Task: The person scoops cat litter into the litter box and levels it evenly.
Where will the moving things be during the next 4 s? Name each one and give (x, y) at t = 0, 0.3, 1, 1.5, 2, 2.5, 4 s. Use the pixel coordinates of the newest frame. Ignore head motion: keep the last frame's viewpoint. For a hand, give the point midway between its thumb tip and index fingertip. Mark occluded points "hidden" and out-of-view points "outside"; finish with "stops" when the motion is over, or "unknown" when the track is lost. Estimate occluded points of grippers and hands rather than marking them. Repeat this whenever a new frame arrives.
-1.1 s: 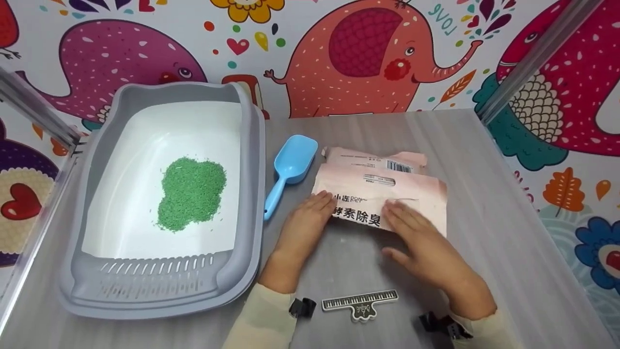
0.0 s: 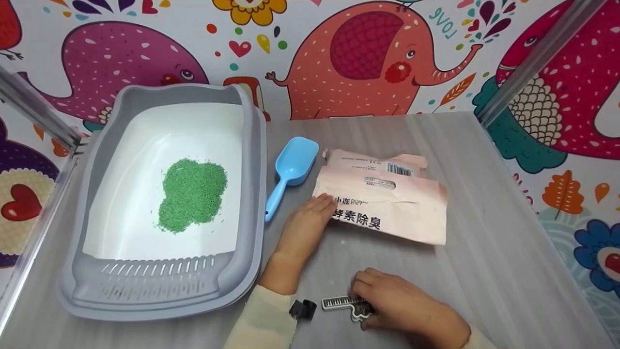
black and white piano-key bag clip: (359, 303) (357, 301) (365, 258) (372, 232) (368, 227) (367, 225) (372, 236)
right hand: (358, 320) (358, 313) (366, 266) (379, 241) (375, 236) (369, 237) unknown

